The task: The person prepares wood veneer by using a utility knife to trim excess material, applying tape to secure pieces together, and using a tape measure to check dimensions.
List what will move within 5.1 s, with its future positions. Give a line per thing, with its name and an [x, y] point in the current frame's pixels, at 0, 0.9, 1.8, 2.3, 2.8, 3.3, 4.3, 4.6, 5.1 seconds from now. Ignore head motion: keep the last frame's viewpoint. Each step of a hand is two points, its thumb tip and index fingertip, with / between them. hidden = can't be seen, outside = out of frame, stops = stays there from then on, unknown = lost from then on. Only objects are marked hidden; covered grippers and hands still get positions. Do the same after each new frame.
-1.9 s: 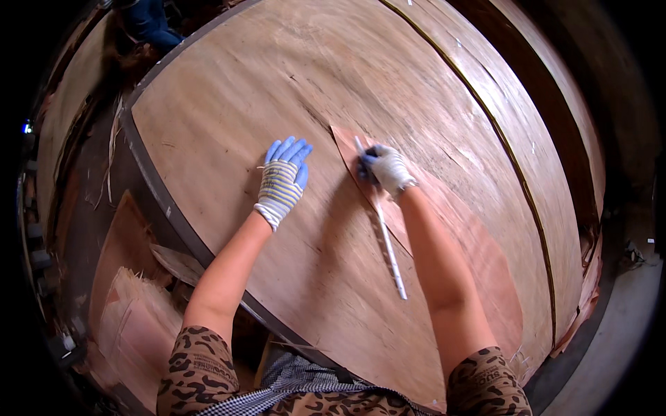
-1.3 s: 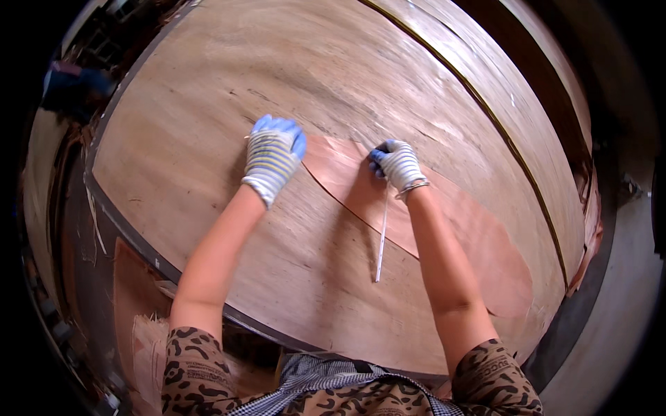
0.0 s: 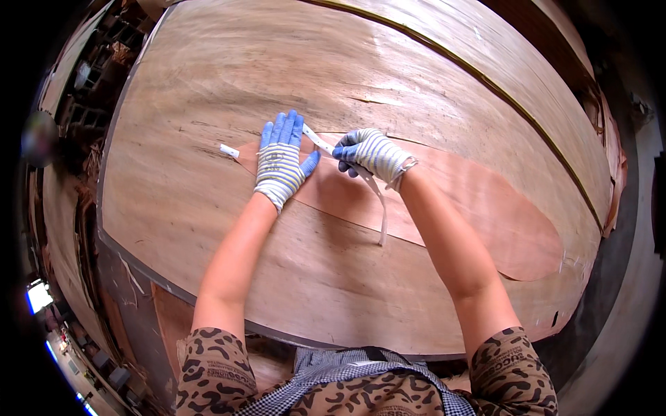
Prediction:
white tape strip: [359, 172] [397, 222] [444, 275] [491, 258] [524, 243] [484, 168] hidden hidden hidden
right hand: [337, 148]/[338, 156] [393, 155]/[397, 159] [454, 259]/[451, 262] [508, 279]/[507, 279] [534, 218]/[530, 223] [486, 177]/[483, 186] [497, 355]/[494, 356] [455, 384]/[451, 385] [482, 396]/[481, 395]

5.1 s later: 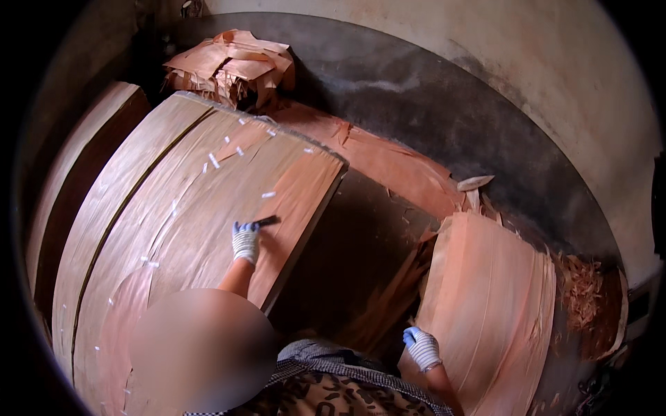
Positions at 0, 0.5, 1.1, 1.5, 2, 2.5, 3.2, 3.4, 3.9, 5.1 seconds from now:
black utility knife: [265, 222] [262, 223] hidden hidden hidden hidden hidden [244, 41] [230, 70] hidden
long bamboo pole: [117, 216] [117, 216] [117, 216] [117, 216] [117, 216] [117, 216] [125, 229] [118, 249] [153, 177] [299, 218]
large patched veneer sheet: [161, 229] [161, 229] [161, 229] [161, 229] [161, 229] [161, 229] [161, 229] [161, 229] [161, 229] [146, 246]
left hand: [254, 233]/[256, 226] [256, 230]/[254, 231] [406, 99]/[409, 105] [349, 110]/[350, 114] [312, 87]/[311, 90] [291, 89]/[290, 93] [209, 123]/[201, 131] [201, 138]/[201, 146] [237, 100]/[232, 106] [259, 124]/[264, 134]
right hand: [405, 335]/[407, 333] [572, 146]/[571, 150] [434, 83]/[434, 86] [405, 70]/[406, 75] [364, 53]/[364, 55] [313, 44]/[313, 45] [263, 47]/[262, 49] [241, 48]/[239, 50] [236, 81]/[230, 88] [284, 95]/[281, 100]

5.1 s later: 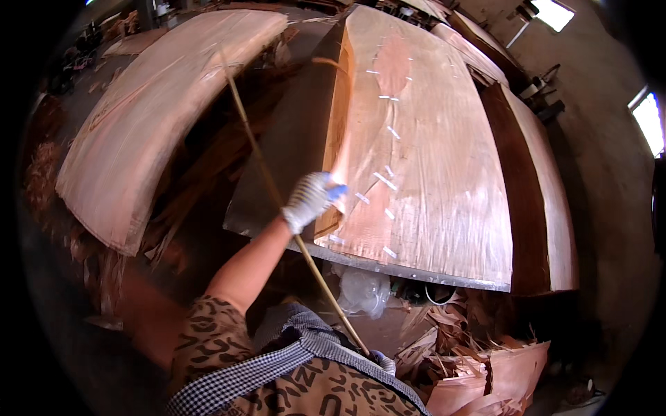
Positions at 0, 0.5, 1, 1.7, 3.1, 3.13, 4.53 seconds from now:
black utility knife: hidden [385, 325] [452, 296] [546, 304] [595, 277] [595, 277] [571, 281]
long bamboo pole: [276, 198] [378, 279] [428, 267] hidden hidden hidden hidden
large patched veneer sheet: [411, 140] [393, 132] [428, 141] [507, 192] [553, 215] [552, 216] [543, 227]
left hand: [346, 190]/[335, 194] [242, 199]/[234, 201] [328, 218]/[318, 219] [482, 261]/[477, 265] [551, 279]/[553, 272] [551, 280]/[552, 273] [534, 276]/[527, 277]
right hand: [366, 360]/[366, 352] [372, 323]/[373, 324] [450, 280]/[444, 282] [549, 295]/[546, 297] [593, 275]/[592, 277] [592, 276]/[592, 277] [569, 279]/[569, 281]

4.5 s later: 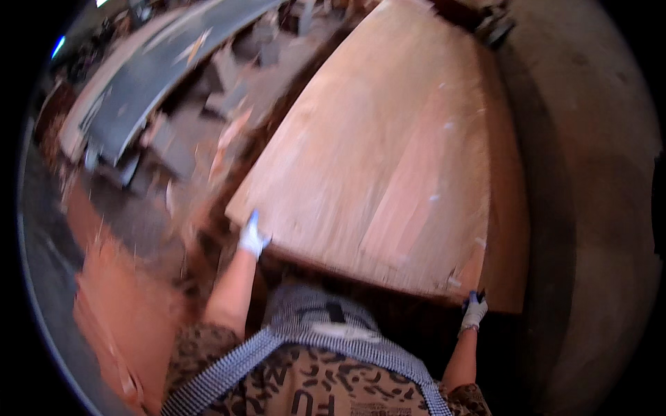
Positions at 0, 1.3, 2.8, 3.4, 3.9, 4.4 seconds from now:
black utility knife: [479, 297] [469, 313] [472, 351] [505, 316] [492, 290] [433, 281]
long bamboo pole: hidden [456, 336] [493, 326] [528, 204] [523, 166] [431, 124]
large patched veneer sheet: [380, 146] [368, 180] [429, 168] [436, 152] [402, 125] [402, 125]
left hand: [255, 213]/[258, 216] [263, 231]/[267, 235] [341, 269]/[341, 252] [341, 266]/[338, 250] [349, 271]/[346, 256] [322, 255]/[323, 246]
right hand: [473, 292]/[472, 297] [462, 312]/[469, 308] [471, 345]/[472, 350] [505, 314]/[506, 318] [481, 283]/[482, 287] [427, 280]/[431, 282]

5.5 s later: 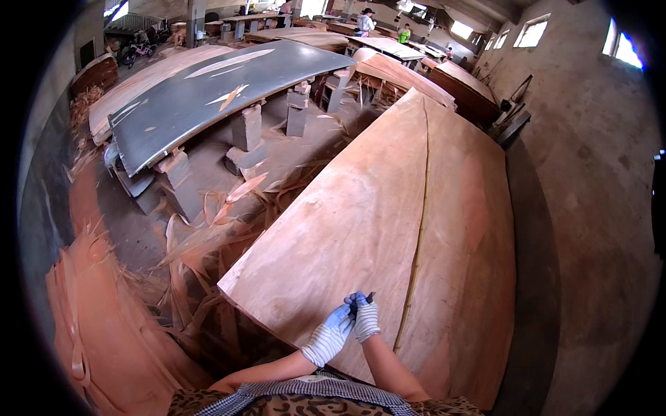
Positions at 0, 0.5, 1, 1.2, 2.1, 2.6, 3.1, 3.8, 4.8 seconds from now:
black utility knife: [367, 300] [375, 309] [354, 308] [330, 304] [357, 331] [366, 339] [363, 342] [362, 340] [366, 333]
left hand: [338, 312]/[347, 307] [358, 307]/[365, 296] [345, 302]/[348, 295] [340, 298]/[347, 296] [244, 303]/[247, 307] [247, 300]/[255, 305] [253, 304]/[255, 304] [256, 307]/[256, 304] [266, 306]/[268, 301]
right hand: [355, 294]/[349, 296] [378, 297]/[374, 297] [366, 297]/[362, 298] [347, 297]/[346, 298] [400, 324]/[393, 323] [389, 316]/[386, 317] [385, 318]/[383, 320] [379, 318]/[379, 320] [390, 313]/[386, 315]

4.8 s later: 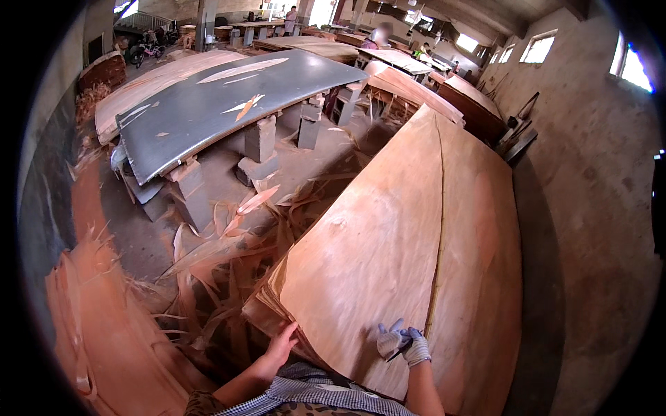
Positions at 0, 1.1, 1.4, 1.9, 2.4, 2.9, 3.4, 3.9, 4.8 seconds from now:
black utility knife: [399, 350] [374, 345] stops
left hand: [293, 325]/[294, 320] [342, 317]/[338, 303] [357, 321]/[337, 300] [358, 318]/[333, 296] [352, 319]/[337, 299] [357, 315]/[333, 298] [357, 316]/[334, 297] [341, 316]/[334, 302] [304, 325]/[296, 303]
right hand: [411, 329]/[407, 332] [354, 308]/[353, 304] [358, 308]/[357, 303] [360, 309]/[356, 302] [362, 309]/[359, 303] [360, 308]/[359, 308] [361, 308]/[355, 304] [361, 310]/[360, 305] [360, 309]/[361, 304]

